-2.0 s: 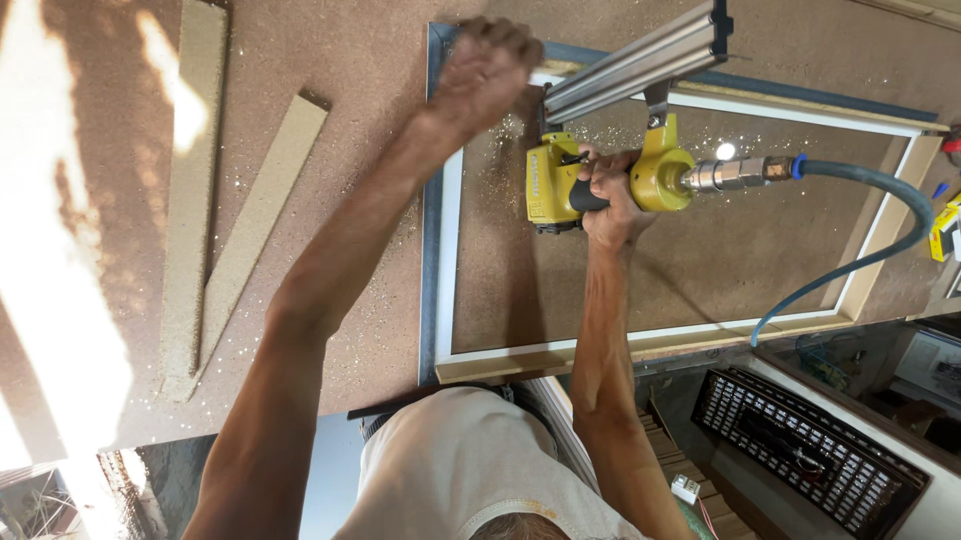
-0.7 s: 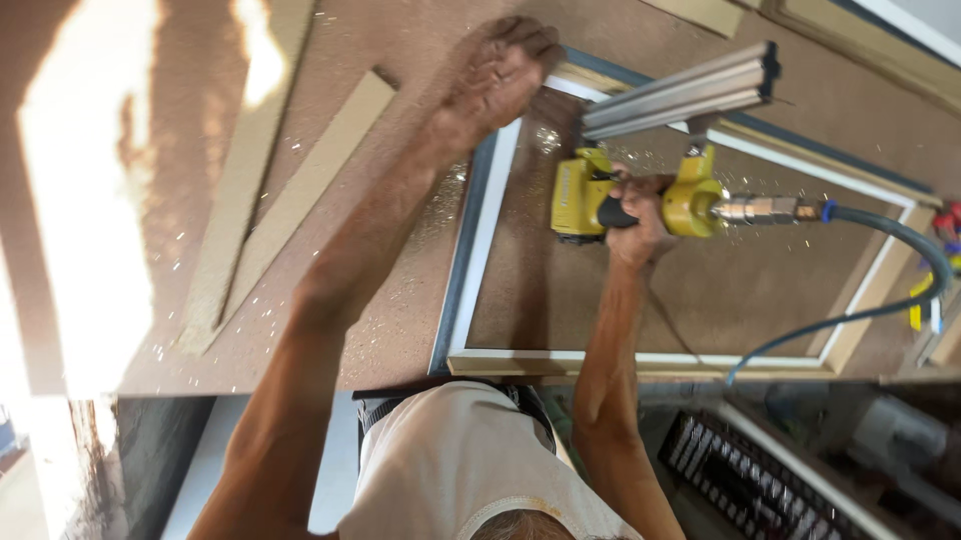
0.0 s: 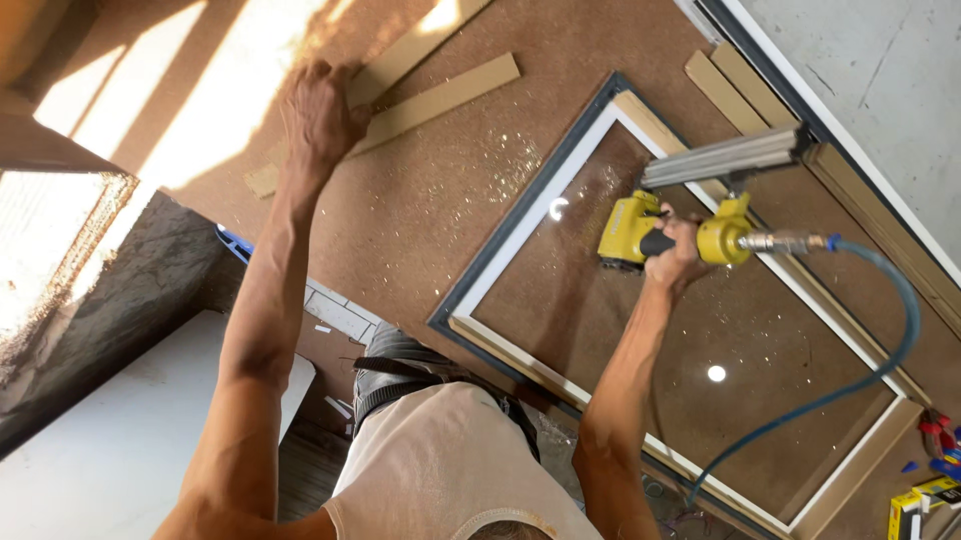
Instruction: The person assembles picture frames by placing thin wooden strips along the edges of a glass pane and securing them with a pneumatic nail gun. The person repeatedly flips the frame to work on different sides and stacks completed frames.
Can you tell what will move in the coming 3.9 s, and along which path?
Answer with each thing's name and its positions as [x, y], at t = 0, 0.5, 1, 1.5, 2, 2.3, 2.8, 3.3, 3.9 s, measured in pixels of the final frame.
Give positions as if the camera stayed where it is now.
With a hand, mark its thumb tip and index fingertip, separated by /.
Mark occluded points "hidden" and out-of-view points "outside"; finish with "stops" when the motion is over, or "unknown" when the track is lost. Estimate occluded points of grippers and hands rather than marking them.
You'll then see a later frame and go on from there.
yellow pneumatic nail gun: [683, 218] [673, 192] [666, 193] [671, 202] [684, 181] [686, 150] [689, 152] [679, 168] [633, 204]
medium wooden strip: [413, 112] [459, 153] [519, 187] [528, 200] [536, 203] stops
flat wooden strip: [383, 75] [470, 258] [470, 258] [470, 258] [470, 258] hidden hidden hidden hidden
left hand: [358, 103]/[355, 66] [427, 145]/[416, 124] [478, 180]/[488, 162] [495, 210]/[495, 188] [506, 204]/[519, 174] [507, 211]/[521, 180] [504, 216]/[520, 183] [511, 208]/[520, 182] [521, 203]/[522, 190]
right hand: [679, 224]/[702, 215] [663, 193]/[687, 174] [658, 191]/[674, 179] [660, 206]/[673, 196] [678, 199]/[685, 189] [684, 172]/[692, 172] [690, 171]/[695, 167] [680, 193]/[684, 183] [645, 235]/[648, 230]

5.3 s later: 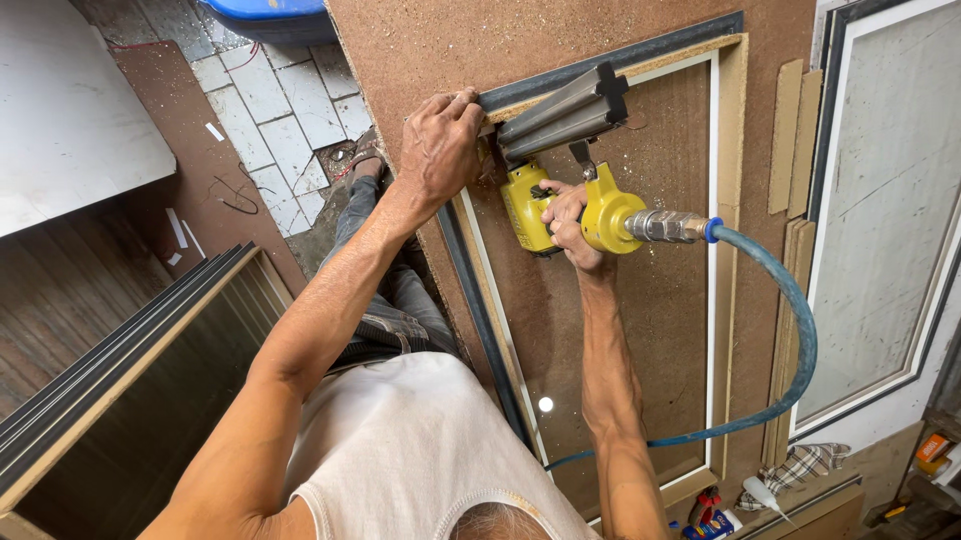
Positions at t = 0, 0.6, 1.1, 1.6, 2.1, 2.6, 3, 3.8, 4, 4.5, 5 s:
yellow pneumatic nail gun: [568, 183] [588, 268] [622, 539] outside outside stops
gray and white picture frame with glass: [616, 285] [620, 286] [581, 286] [566, 250] [554, 258] [551, 246] [554, 270] [607, 461] [508, 519] [254, 440] [284, 341]
medium wooden strip: [601, 83] [606, 81] [572, 33] [562, 61] [550, 94] [606, 53] hidden hidden hidden hidden hidden
left hand: [468, 130]/[474, 108] [465, 127]/[475, 114] [451, 63]/[464, 31] unknown
right hand: [560, 223]/[569, 219] [572, 305]/[584, 300] outside outside [521, 525]/[520, 516] [460, 405]/[462, 397] [455, 420]/[462, 410] outside outside [150, 528]/[180, 511] [136, 330]/[163, 326]

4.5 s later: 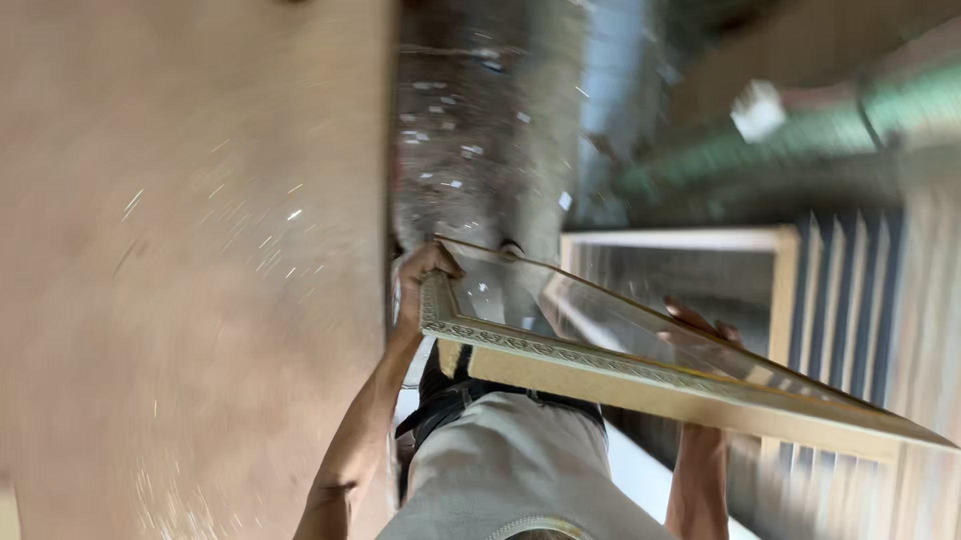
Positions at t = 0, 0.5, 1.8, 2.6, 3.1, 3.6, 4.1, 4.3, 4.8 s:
gray and white picture frame with glass: [616, 345] [549, 399] [668, 337] hidden hidden hidden hidden hidden hidden
gray and white picture frame with glass: outside outside outside outside outside outside outside outside [16, 410]
left hand: [414, 278]/[456, 276] [566, 237]/[559, 282] [671, 179]/[672, 192] [247, 307]/[252, 306] [254, 315]/[257, 324] [259, 315]/[256, 325] [242, 310]/[244, 317] [213, 338]/[217, 340] outside
right hand: [730, 332]/[710, 310] [620, 487]/[611, 459] [635, 390]/[621, 376] [53, 55]/[56, 57] outside outside outside [67, 57]/[68, 46] [315, 33]/[307, 27]

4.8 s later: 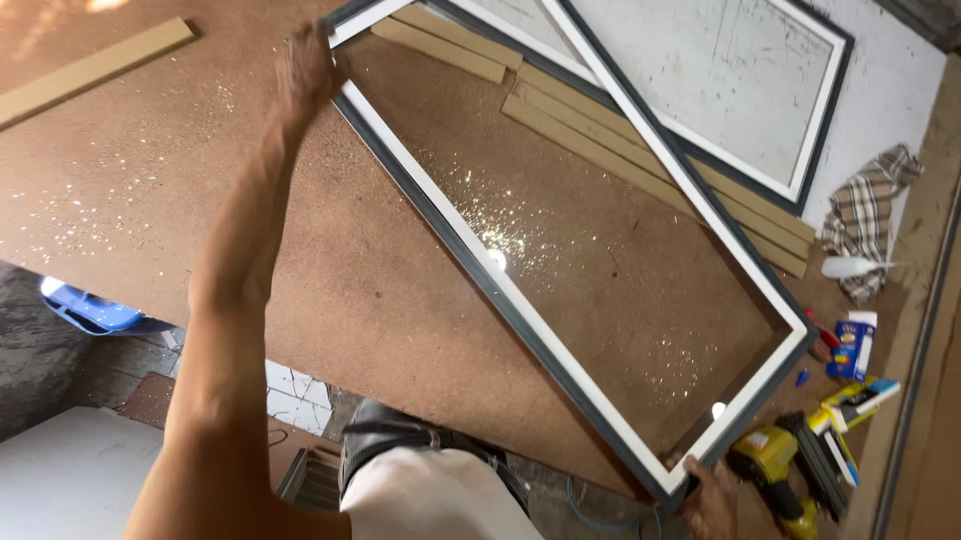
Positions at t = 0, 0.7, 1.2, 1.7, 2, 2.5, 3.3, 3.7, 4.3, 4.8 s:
yellow pneumatic nail gun: [784, 468] [784, 468] [784, 468] [784, 468] [784, 468] [790, 481] [800, 471] stops
gray and white picture frame with glass: [563, 225] [493, 227] [484, 278] [475, 282] [462, 287] [494, 296] stops
long wooden strip: [646, 183] [646, 183] [646, 183] [646, 183] [646, 183] [643, 202] [599, 201] [591, 224] [578, 226] [591, 223]
left hand: [344, 43]/[332, 14] [269, 97]/[234, 127] [313, 174]/[304, 153] [531, 170]/[533, 154] [526, 158]/[514, 160] [587, 191]/[592, 170] [598, 198]/[589, 201] [571, 233]/[579, 216] [575, 224]/[572, 223] [585, 220]/[576, 225]
right hand: [686, 452]/[691, 443] [715, 444]/[718, 443] [664, 474]/[666, 488] [628, 479]/[617, 484] [720, 518]/[715, 516] [801, 501]/[791, 498] [781, 483]/[804, 490] stops

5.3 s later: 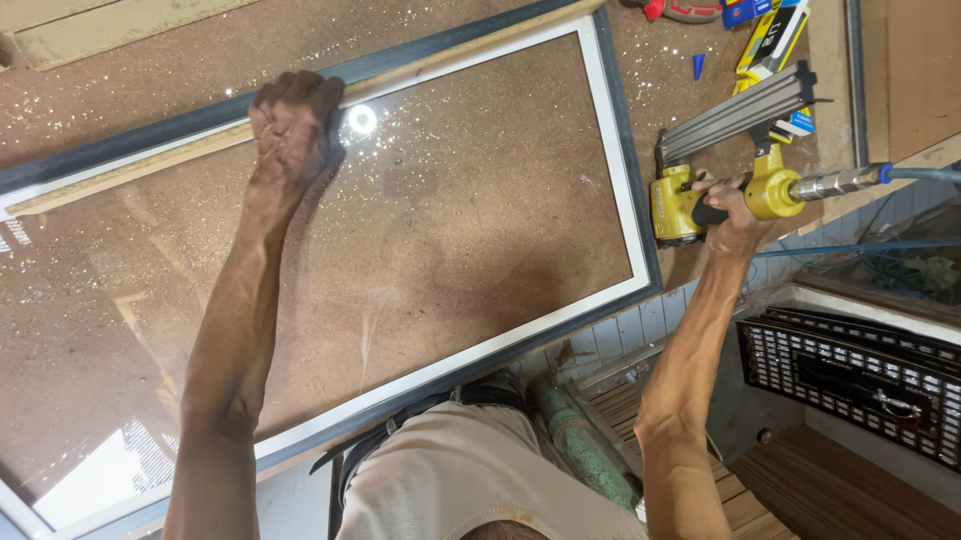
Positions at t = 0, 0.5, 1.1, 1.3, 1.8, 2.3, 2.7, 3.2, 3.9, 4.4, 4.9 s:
yellow pneumatic nail gun: [724, 177] [723, 172] [663, 112] [615, 82] [603, 76] [571, 99] [467, 108] [462, 105] [296, 178] [262, 180] [226, 213]
long wooden strip: [315, 108] [302, 104] [311, 102] [302, 109] [311, 113] [318, 115] [298, 116] [302, 116] [296, 96] [324, 88] [311, 87]
left hand: [328, 84]/[316, 93] [358, 78]/[370, 83] [402, 63]/[420, 60] [406, 67]/[425, 57] [412, 72]/[430, 58] [419, 73]/[436, 58] [381, 79]/[393, 65] [388, 80]/[402, 67] [187, 121]/[203, 128] [215, 120]/[229, 113] [184, 117]/[199, 115]
right hand: [721, 189]/[732, 189] [720, 192]/[737, 173] [671, 137]/[687, 123] [625, 99]/[638, 86] [622, 96]/[636, 82] [593, 124]/[605, 112] [507, 134]/[516, 120] [512, 133]/[521, 128] [365, 169]/[371, 150] [359, 174]/[364, 147] [312, 205]/[317, 180]

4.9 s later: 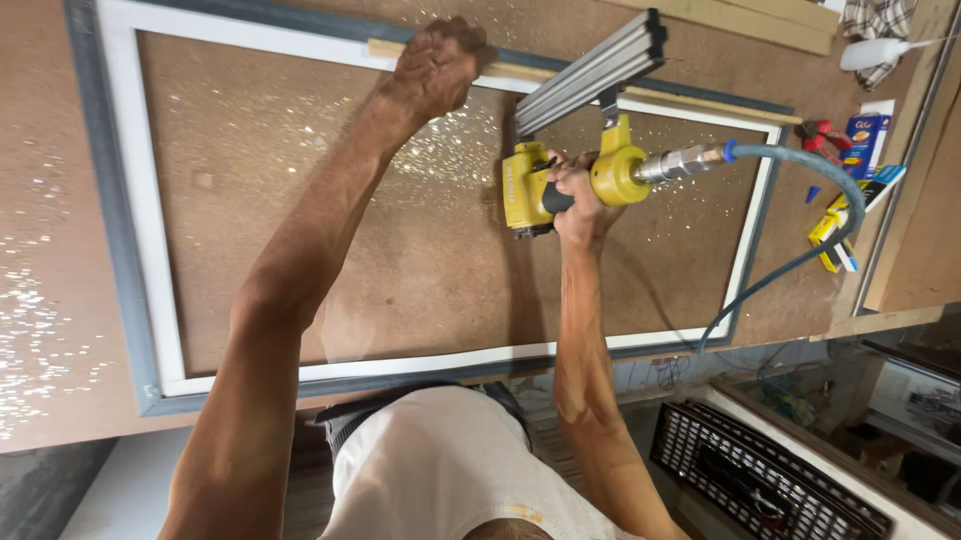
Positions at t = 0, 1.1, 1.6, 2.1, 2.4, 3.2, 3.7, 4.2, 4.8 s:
yellow pneumatic nail gun: [574, 158] [489, 143] [483, 132] [475, 129] [478, 124] [469, 117] [416, 136] [417, 136] [369, 137]
short wooden strip: hidden hidden outside [287, 0] [250, 31] [279, 17] [297, 34] [310, 47] [314, 46]
left hand: [467, 52]/[478, 56] [411, 65]/[420, 53] outside unknown
right hand: [569, 175]/[588, 159] [485, 159]/[501, 147] [477, 152]/[490, 143] [473, 138]/[489, 121] [474, 132]/[491, 117] [466, 123]/[485, 100] [416, 142]/[425, 135] [419, 154]/[432, 143] [372, 157]/[378, 147]

